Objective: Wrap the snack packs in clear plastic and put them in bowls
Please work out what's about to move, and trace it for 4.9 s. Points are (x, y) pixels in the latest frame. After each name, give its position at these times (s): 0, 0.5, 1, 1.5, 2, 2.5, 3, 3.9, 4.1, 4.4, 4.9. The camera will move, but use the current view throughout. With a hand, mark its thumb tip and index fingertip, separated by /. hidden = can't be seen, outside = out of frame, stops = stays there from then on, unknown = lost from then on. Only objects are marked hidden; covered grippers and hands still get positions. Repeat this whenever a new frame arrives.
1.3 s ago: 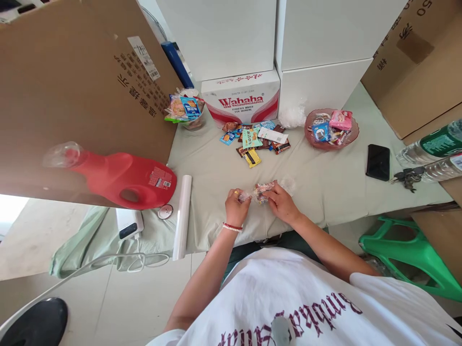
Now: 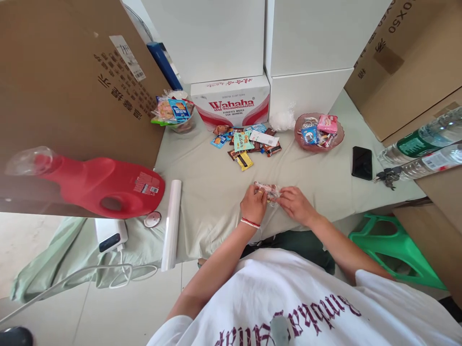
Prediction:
yellow snack pack in clear wrap: (269, 191) (268, 192) (270, 192) (285, 187) (323, 138) (325, 137) stops
crumpled clear plastic wrap: hidden hidden hidden hidden hidden (305, 122) (297, 128) (263, 204) (262, 209) (263, 208) (263, 202)
left hand: (264, 193)/(265, 192) (264, 192)/(266, 195) (271, 196)/(267, 190) (270, 221)/(276, 202) (222, 229)/(228, 221) (222, 228)/(226, 220) (223, 227)/(225, 221) (260, 212)/(257, 208) (266, 215)/(264, 207) (256, 217)/(249, 214) (262, 202)/(257, 198)
right hand: (279, 202)/(273, 200) (277, 196)/(275, 195) (279, 197)/(276, 199) (292, 186)/(291, 177) (328, 125)/(324, 130) (310, 114)/(308, 115) (307, 133)/(308, 133) (289, 197)/(284, 194) (269, 210)/(267, 207) (273, 198)/(276, 198) (271, 205)/(272, 206)

